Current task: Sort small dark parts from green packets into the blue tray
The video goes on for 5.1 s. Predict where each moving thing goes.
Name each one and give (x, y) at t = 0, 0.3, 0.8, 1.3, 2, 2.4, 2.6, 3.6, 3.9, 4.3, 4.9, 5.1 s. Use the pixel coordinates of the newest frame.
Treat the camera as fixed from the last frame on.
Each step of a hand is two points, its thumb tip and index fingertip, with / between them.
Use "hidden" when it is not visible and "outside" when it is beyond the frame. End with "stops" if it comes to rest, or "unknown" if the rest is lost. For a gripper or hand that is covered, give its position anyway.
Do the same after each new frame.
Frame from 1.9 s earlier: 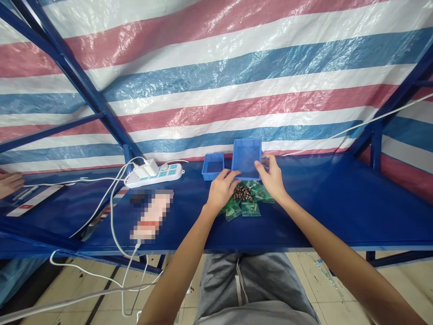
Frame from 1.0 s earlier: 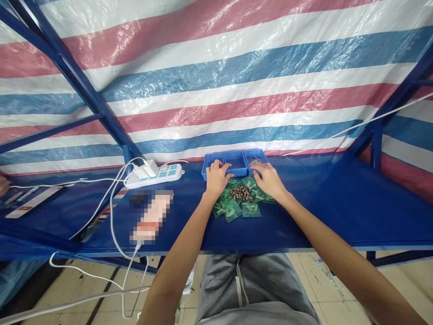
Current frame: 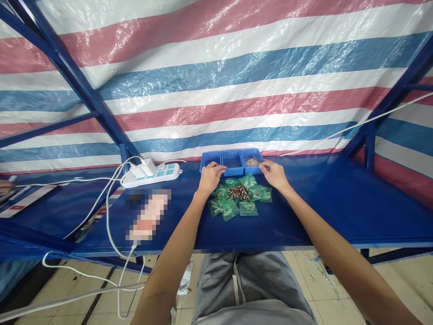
blue plastic bin: (252, 161) (252, 161) (252, 161) (252, 161) (255, 162) (252, 152) (239, 158) (245, 158) (248, 158) (250, 157) (242, 158) (242, 159)
bunch of clear packets: (252, 162) (252, 162) (252, 162) (252, 162) (255, 164) (254, 157) (241, 163) (247, 160) (250, 163) (252, 161) (242, 162) (242, 163)
left hand: (224, 169)/(227, 168) (223, 170)/(227, 170) (223, 171)/(228, 171) (224, 171)/(229, 170) (225, 171)/(227, 168) (239, 171)/(233, 151) (241, 173)/(234, 154) (244, 178)/(246, 176) (232, 167)/(233, 168) (235, 176)/(225, 182) (244, 179)/(244, 170) (244, 178)/(243, 177)
right hand: (261, 166)/(258, 167) (265, 164)/(263, 162) (265, 166)/(263, 168) (265, 164)/(263, 166) (267, 165)/(264, 166) (269, 159)/(265, 158) (257, 163)/(253, 161) (254, 163)/(258, 154) (258, 162)/(262, 153) (259, 162)/(264, 152) (250, 169)/(254, 155) (251, 168)/(255, 154)

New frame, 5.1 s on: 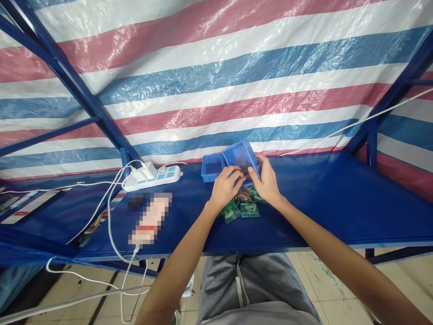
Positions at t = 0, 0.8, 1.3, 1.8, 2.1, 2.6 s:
blue plastic bin: (242, 160) (246, 159) (244, 158) (245, 156) (265, 152) (258, 162)
bunch of clear packets: (242, 165) (238, 174) (243, 185) (240, 192) stops
left hand: (245, 179)/(244, 178) (233, 171)/(232, 172) (239, 177)/(235, 172) (246, 185)/(246, 185) (229, 175)/(232, 170) (224, 174)/(230, 171)
right hand: (251, 169)/(255, 155) (256, 169)/(259, 153) (258, 172)/(253, 154) (259, 171)/(258, 152) (273, 157)/(277, 153) (269, 160)/(267, 160)

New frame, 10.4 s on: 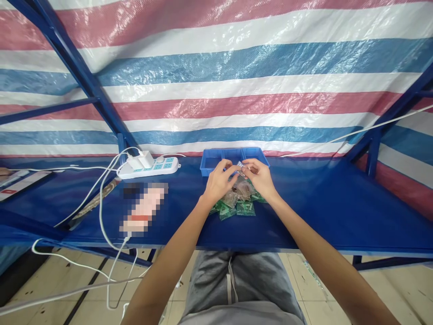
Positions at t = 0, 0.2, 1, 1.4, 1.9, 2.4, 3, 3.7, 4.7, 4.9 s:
small clear packet: (239, 172) (240, 174) (241, 171) (238, 175) (241, 168) (241, 166) (253, 163) stops
right hand: (242, 168)/(242, 163) (245, 168)/(241, 166) (244, 168)/(245, 163) (243, 173)/(238, 172) (242, 169)/(242, 175) (245, 167)/(241, 169) (256, 166)/(255, 157) (251, 176)/(248, 174) (248, 168)/(246, 166) (246, 169)/(241, 167)

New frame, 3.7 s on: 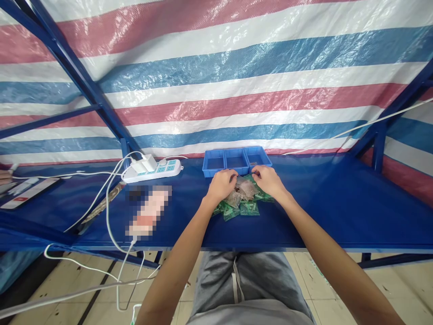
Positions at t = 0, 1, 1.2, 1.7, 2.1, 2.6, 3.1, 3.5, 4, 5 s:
small green packet: hidden (243, 174) (241, 172) (241, 167) (238, 172) (236, 171) (240, 171) (235, 166) (225, 164) hidden
left hand: (234, 177)/(239, 177) (236, 174)/(242, 168) (237, 172)/(238, 172) (238, 174)/(238, 162) (230, 175)/(236, 170) (231, 170)/(234, 165) (236, 178)/(241, 170) (231, 172)/(233, 159) (217, 166)/(218, 162) (217, 173)/(221, 168)
right hand: (254, 175)/(250, 173) (250, 167)/(248, 165) (248, 169)/(243, 167) (246, 167)/(245, 170) (243, 170)/(242, 164) (241, 173)/(241, 177) (239, 174)/(241, 178) (244, 170)/(241, 168) (245, 170)/(241, 163) (243, 177)/(238, 179)

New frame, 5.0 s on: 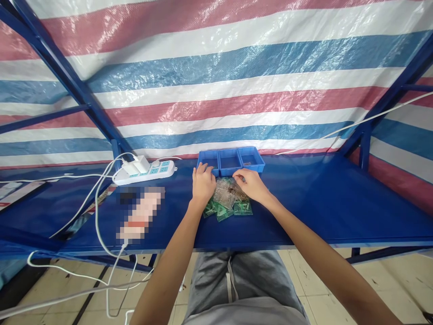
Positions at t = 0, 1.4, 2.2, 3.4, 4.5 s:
left hand: (211, 174)/(215, 169) (221, 177)/(226, 177) (222, 176)/(226, 177) (231, 178)/(231, 180) (231, 178)/(233, 176)
right hand: (236, 177)/(232, 180) (233, 186)/(234, 187) (235, 185)/(235, 188) (236, 180)/(232, 180) (234, 177)/(233, 182)

